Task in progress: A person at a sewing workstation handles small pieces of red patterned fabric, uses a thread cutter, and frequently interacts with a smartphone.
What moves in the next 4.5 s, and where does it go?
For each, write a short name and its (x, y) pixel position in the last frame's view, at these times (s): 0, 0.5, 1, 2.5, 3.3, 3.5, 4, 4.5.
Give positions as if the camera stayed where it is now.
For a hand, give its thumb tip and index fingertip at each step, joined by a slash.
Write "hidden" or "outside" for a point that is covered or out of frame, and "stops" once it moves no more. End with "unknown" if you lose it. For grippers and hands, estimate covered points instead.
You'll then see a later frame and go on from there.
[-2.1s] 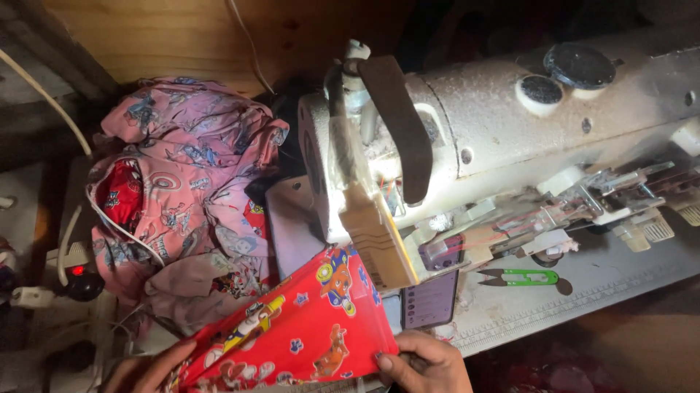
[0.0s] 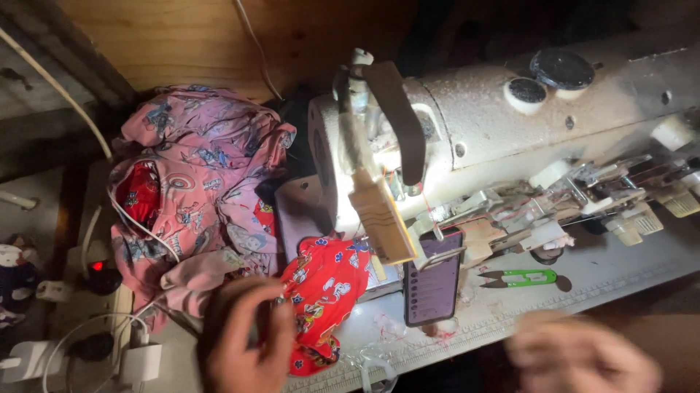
red patterned fabric piece: (323, 297) (322, 302) (261, 275) (306, 353) (318, 341) (306, 333) (329, 351) (306, 348)
green thread snips: (520, 278) (520, 278) (520, 278) (361, 350) (330, 360) (331, 362) (387, 332) (377, 365)
left hand: (281, 298)/(280, 284) (336, 231)/(326, 250) (258, 220)/(245, 202) (301, 358)/(296, 334) (298, 340)/(305, 344) (302, 353)/(310, 353) (290, 311)/(297, 317) (334, 360)/(340, 351)
right hand: (542, 351)/(528, 323) outside (534, 307)/(526, 289) (338, 339)/(327, 330) (332, 363)/(341, 341) (328, 360)/(340, 342) (359, 333)/(368, 352) (353, 373)/(338, 356)

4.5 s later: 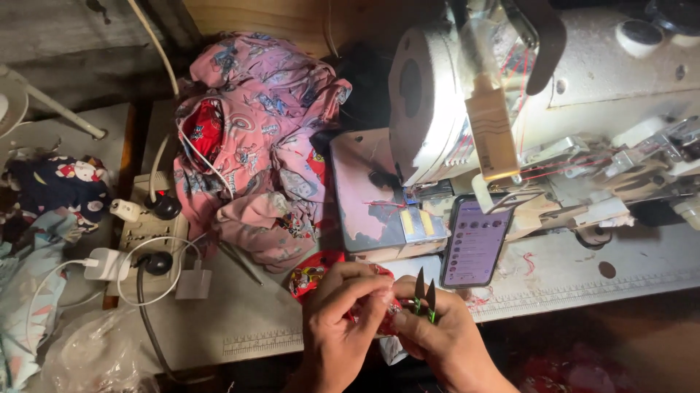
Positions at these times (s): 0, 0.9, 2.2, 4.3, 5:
red patterned fabric piece: (348, 286) (368, 293) (349, 289) hidden hidden
green thread snips: (423, 301) (409, 289) (556, 265) stops
pale pink inside-out fabric piece: (268, 229) (268, 229) (268, 229) (246, 222) (233, 381)
left hand: (384, 289)/(389, 283) (349, 272)/(360, 270) (409, 377)/(395, 381) (195, 164)/(204, 160) (217, 277)/(226, 288)
right hand: (394, 311)/(378, 297) (404, 293)/(406, 278) (467, 351)/(470, 322) (514, 361)/(509, 348) outside/(334, 351)

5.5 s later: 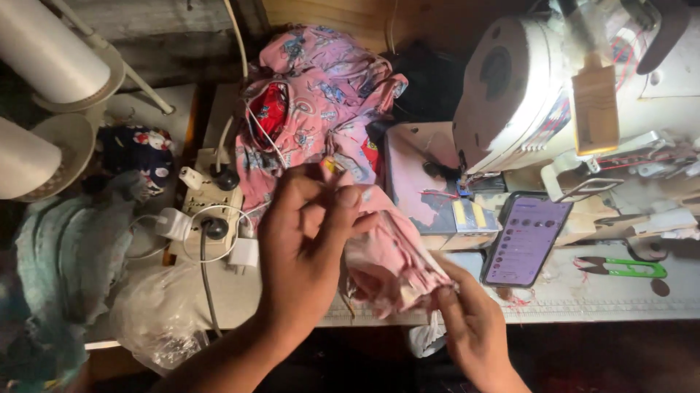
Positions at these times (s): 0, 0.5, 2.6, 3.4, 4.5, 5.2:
green thread snips: (621, 267) (621, 267) (621, 267) (621, 267) (601, 271) (492, 317)
pale pink inside-out fabric piece: (383, 251) (368, 247) (398, 241) (406, 237) (445, 239) (448, 252)
left hand: (348, 198)/(346, 196) (342, 204)/(329, 222) (554, 353)/(534, 309) (441, 303)/(436, 315) (484, 290)/(486, 291) (477, 300)/(509, 279)
right hand: (443, 287)/(433, 255) (412, 315)/(400, 358) (623, 196)/(613, 176) (451, 332)/(439, 308) (627, 279)/(614, 265) (503, 315)/(489, 317)

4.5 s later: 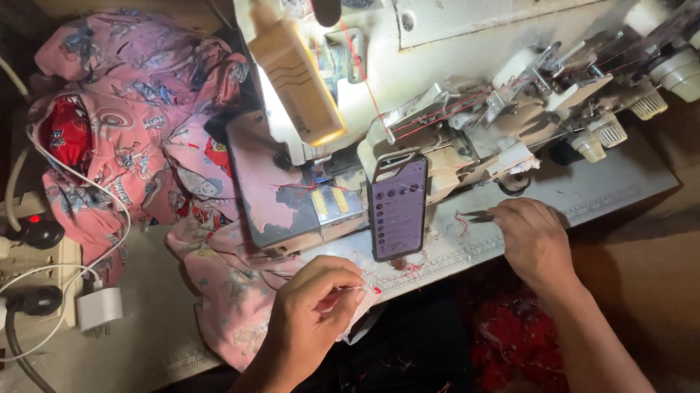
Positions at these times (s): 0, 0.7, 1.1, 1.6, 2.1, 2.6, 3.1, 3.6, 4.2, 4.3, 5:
green thread snips: (487, 216) (389, 304) (475, 273) (509, 202) stops
pale pink inside-out fabric piece: (243, 286) (253, 299) (240, 300) (251, 303) (258, 317) (233, 342) (213, 363) (198, 373) (194, 372) (196, 370) (169, 387)
left hand: (358, 291)/(362, 290) (357, 301)/(381, 270) (356, 323)/(374, 278) (338, 362)/(375, 353) (371, 374)/(369, 363) outside outside outside outside outside outside
right hand: (506, 220)/(494, 210) (390, 304)/(383, 306) (445, 276)/(447, 262) (468, 245)/(468, 234) (392, 382)/(377, 329) outside outside outside outside outside outside

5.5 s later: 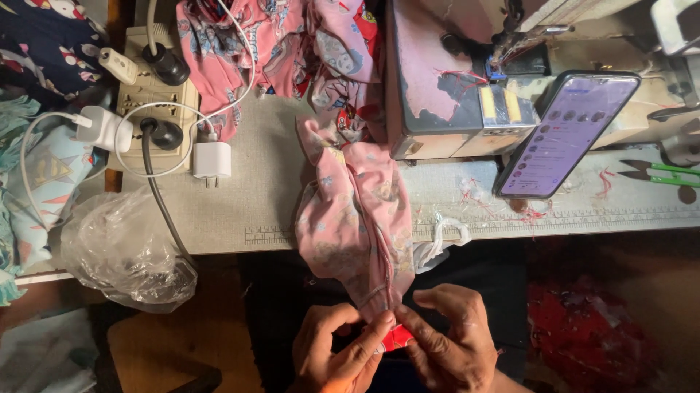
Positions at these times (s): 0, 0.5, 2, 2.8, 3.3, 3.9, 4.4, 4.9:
pale pink inside-out fabric piece: (357, 227) (360, 234) (418, 126) (423, 125) (412, 112) (416, 116) (410, 113) (409, 119)
left hand: (372, 333)/(387, 314) (366, 320)/(370, 313) (439, 37)/(443, 25) (440, 61)/(446, 15) outside (510, 40)/(486, 75) (461, 30)/(421, 21) (500, 49)/(476, 37)
right hand: (410, 339)/(402, 303) (419, 322)/(421, 300) (495, 143)/(476, 180) (495, 141)/(495, 119) (487, 144)/(482, 99) (508, 114)/(493, 89) (505, 93)/(499, 102) (512, 93)/(487, 109)

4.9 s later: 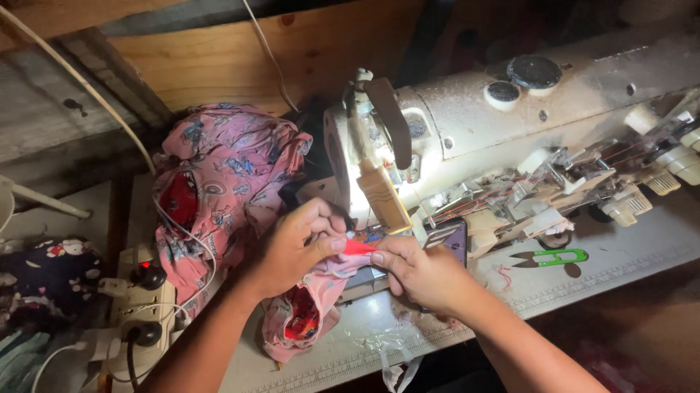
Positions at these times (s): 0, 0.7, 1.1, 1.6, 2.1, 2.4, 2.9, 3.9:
pale pink inside-out fabric piece: (312, 295) (310, 318) (350, 293) (338, 291) (322, 290) (321, 301) (308, 304) (316, 321)
left hand: (353, 241)/(341, 232) (360, 266)/(359, 258) (365, 265)/(372, 262) (355, 259)/(352, 254) (342, 227)/(329, 242) (360, 269)/(349, 274) (346, 245)/(344, 250) (374, 275)/(368, 284)
right hand: (381, 255)/(372, 266) (359, 280)/(357, 287) (376, 312)/(375, 316) (373, 304)/(368, 305) (372, 284)/(361, 280) (371, 284)/(363, 276) (370, 277)/(367, 282) (375, 307)/(380, 323)

